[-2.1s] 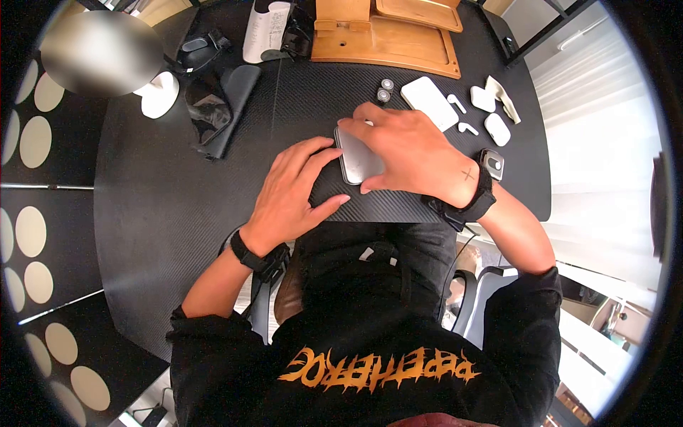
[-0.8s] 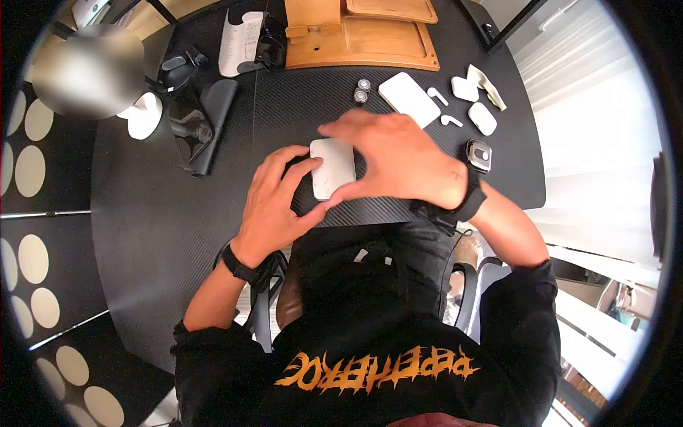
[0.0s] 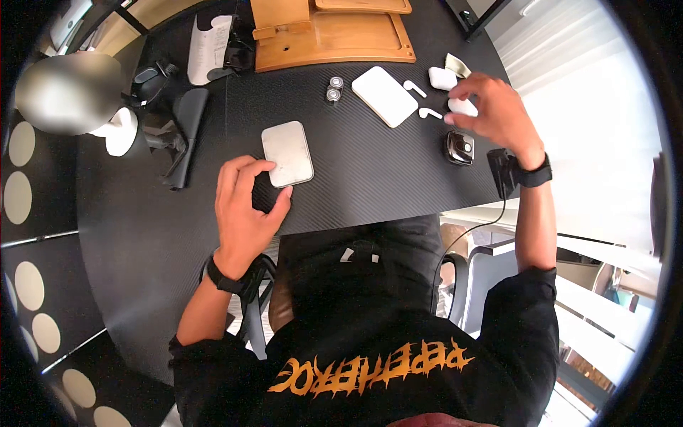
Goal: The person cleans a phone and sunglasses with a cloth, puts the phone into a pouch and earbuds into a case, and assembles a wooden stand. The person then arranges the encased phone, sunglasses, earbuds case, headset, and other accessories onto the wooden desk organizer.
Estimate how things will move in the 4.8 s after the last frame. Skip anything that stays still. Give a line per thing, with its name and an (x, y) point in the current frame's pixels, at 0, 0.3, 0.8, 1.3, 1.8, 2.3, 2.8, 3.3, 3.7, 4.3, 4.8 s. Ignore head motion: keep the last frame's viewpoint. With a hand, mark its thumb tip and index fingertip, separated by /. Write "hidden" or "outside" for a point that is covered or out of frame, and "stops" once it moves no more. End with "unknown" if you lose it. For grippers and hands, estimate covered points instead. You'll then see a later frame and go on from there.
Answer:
glossy dark earbud case: (460, 148) (459, 146) (414, 122) (332, 78) (318, 75) (348, 70) (347, 73) (348, 80) (309, 103) (261, 133) (263, 135)
pair of round grey earbuds: (334, 89) (334, 89) (334, 89) (334, 89) (334, 89) (312, 103) hidden hidden hidden hidden hidden
flat white power bank: (384, 96) (384, 96) (384, 96) (384, 96) (384, 96) (384, 96) (384, 96) (384, 96) (384, 96) (381, 95) (349, 37)
left hand: (282, 191)/(270, 166) (282, 190)/(271, 164) (282, 191)/(270, 164) (282, 192)/(268, 164) (280, 176)/(261, 148) (319, 114)/(305, 94) (314, 72)/(320, 86) (311, 81)/(323, 88) (279, 108)/(291, 103) (245, 139)/(247, 131) (251, 141)/(250, 133)
right hand: (452, 114)/(455, 93) (464, 164)/(467, 127) (429, 144)/(423, 108) (342, 97)/(335, 69) (321, 92)/(322, 74) (347, 93)/(344, 60) (358, 105)/(346, 53) (358, 113)/(349, 60) (379, 129)/(375, 53) (389, 123)/(397, 84) (344, 58)/(378, 37)

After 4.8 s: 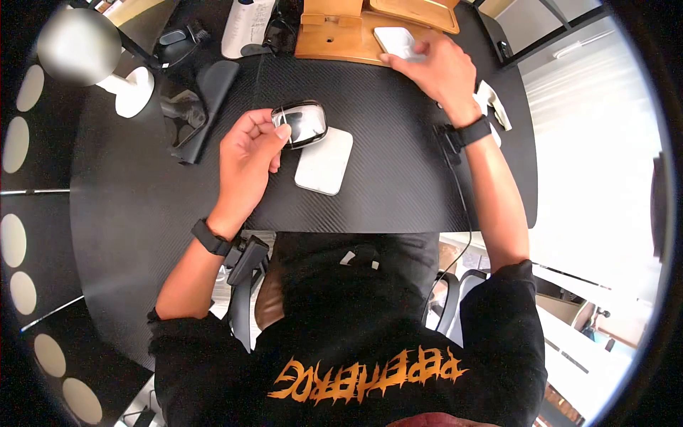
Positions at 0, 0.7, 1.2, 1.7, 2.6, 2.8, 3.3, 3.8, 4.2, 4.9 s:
silver rectangular tin: (324, 161) (324, 161) (324, 161) (324, 161) (324, 161) (324, 161) (324, 161) (338, 152) (431, 60) (430, 42)
glossy dark earbud case: (300, 124) (302, 126) (304, 125) (308, 127) (386, 25) stops
flat white power bank: (397, 44) (386, 37) stops
right hand: (388, 64)/(423, 50) (377, 62)/(399, 39) (377, 52)/(394, 33) (331, 150)/(307, 99) (376, 39)/(411, 45) (367, 42)/(405, 42) (336, 189)/(340, 108) (362, 189)/(351, 119) (439, 82)/(447, 45) (438, 65)/(446, 37)

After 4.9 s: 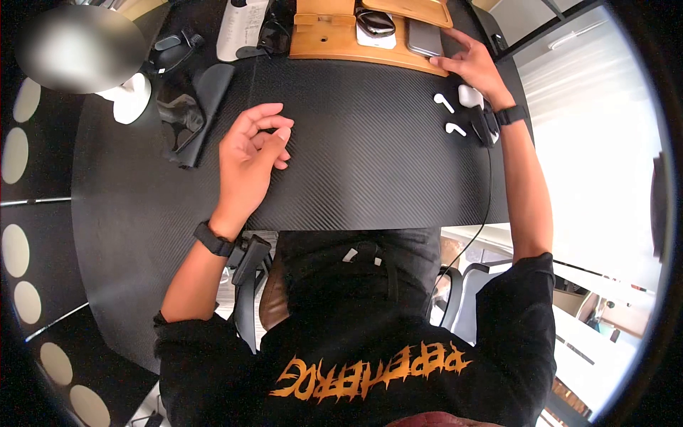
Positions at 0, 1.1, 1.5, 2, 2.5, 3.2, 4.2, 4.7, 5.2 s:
square white AirPods case: (470, 96) (470, 96) (470, 96) (470, 95) (414, 33) (397, 27) (402, 30) (327, 134) (335, 160)
left hand: (285, 130)/(280, 110) (288, 131)/(283, 110) (287, 132)/(281, 109) (286, 130)/(281, 110) (286, 133)/(281, 111) (286, 132)/(282, 112) (286, 133)/(285, 114) (298, 148)/(301, 125) (312, 159)/(313, 141)
right hand: (432, 60)/(440, 32) (379, 47)/(384, 21) (402, 49)/(409, 25) (471, 108)/(470, 83) (406, 37)/(431, 42) (445, 59)/(453, 50) (407, 45)/(409, 28) (344, 148)/(338, 140) (347, 186)/(350, 174)

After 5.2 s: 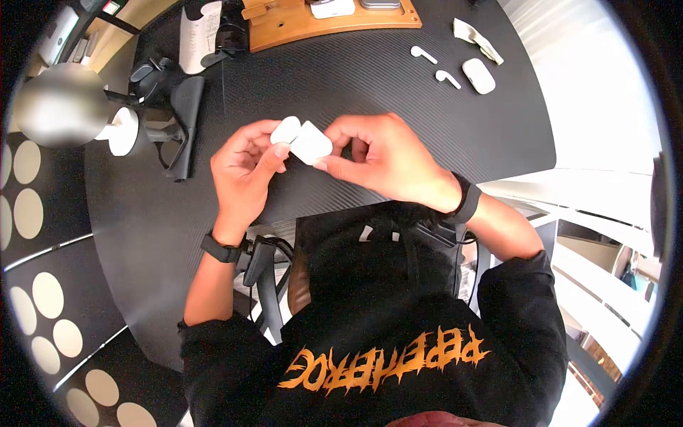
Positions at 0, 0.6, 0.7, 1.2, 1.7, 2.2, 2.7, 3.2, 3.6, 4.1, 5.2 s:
square white AirPods case: (305, 142) (320, 152) (318, 147) (326, 148) (332, 156) stops
white stemmed earbud: (446, 78) (446, 78) (446, 78) (442, 79) (351, 138) (349, 141) (342, 155) (339, 151) (342, 152) (346, 154) hidden
white stemmed earbud: (423, 53) (423, 53) (423, 53) (423, 53) (423, 53) (423, 53) (423, 53) (423, 53) (423, 53) (423, 53) (346, 135)
left hand: (285, 146)/(284, 128) (324, 173)/(301, 117) (322, 171)/(300, 115) (327, 174)/(311, 117) (331, 183)/(323, 128) stops
right hand: (324, 166)/(327, 153) (334, 183)/(353, 174) (343, 181)/(356, 170) (449, 86)/(447, 69) (348, 158)/(349, 129) (338, 160)/(346, 133) (339, 168)/(342, 149) (344, 176)/(337, 160) (340, 188)/(334, 169) (372, 127)/(370, 81) (335, 152)/(347, 128)

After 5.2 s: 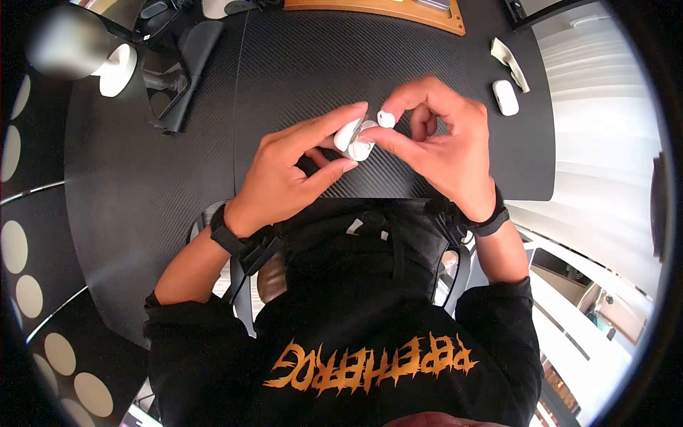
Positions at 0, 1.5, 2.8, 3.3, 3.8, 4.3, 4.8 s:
square white AirPods case: (356, 140) (346, 125) outside stops
oblong white earbud case: (505, 97) (505, 97) (505, 97) (505, 97) (497, 88) outside outside
left hand: (347, 166)/(362, 106) (340, 150)/(334, 92) stops
right hand: (368, 133)/(388, 112) (383, 150)/(389, 93) outside (474, 45)/(491, 34) (490, 100)/(503, 77) (435, 2)/(464, 12) (449, 14)/(460, 14)

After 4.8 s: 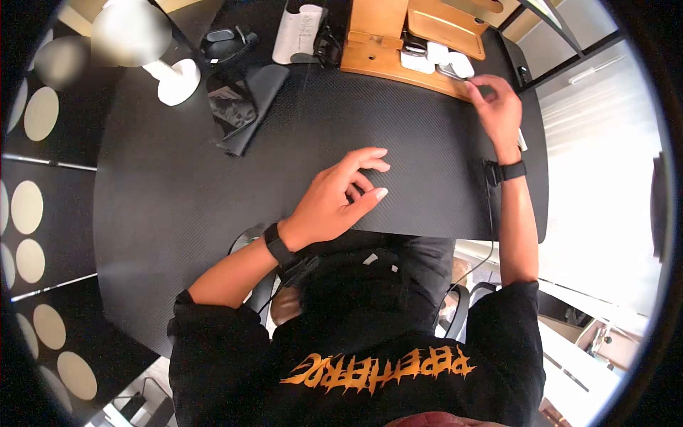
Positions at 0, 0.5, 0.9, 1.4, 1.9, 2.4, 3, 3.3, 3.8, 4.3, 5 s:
cream cleaning cloth: (522, 140) (522, 140) (515, 132) (506, 121) (455, 120) (446, 110) (420, 153) (465, 106) (431, 155) (431, 156) (443, 124)
dark sunglasses: (329, 43) (329, 43) (323, 45) (322, 39) (398, 133) (404, 137) (408, 129) (402, 126) (405, 174) (405, 169) (417, 175)
left hand: (379, 194)/(381, 151) (365, 148)/(361, 109) (327, 57)/(307, 49) (308, 66)/(302, 62) (382, 147)/(378, 140) (382, 158)/(380, 150) (385, 156)/(381, 145) (378, 150)/(378, 136) (373, 149)/(382, 148) (371, 149)/(380, 144) (385, 162)/(395, 160)
right hand: (467, 84)/(476, 84) (481, 97)/(483, 95) (508, 102)/(512, 102) (509, 130)/(511, 130) (451, 134)/(454, 129) (444, 123)/(444, 116) (423, 156)/(421, 149) (460, 111)/(463, 103) (431, 173)/(428, 164) (433, 174)/(431, 168) (449, 134)/(449, 128)

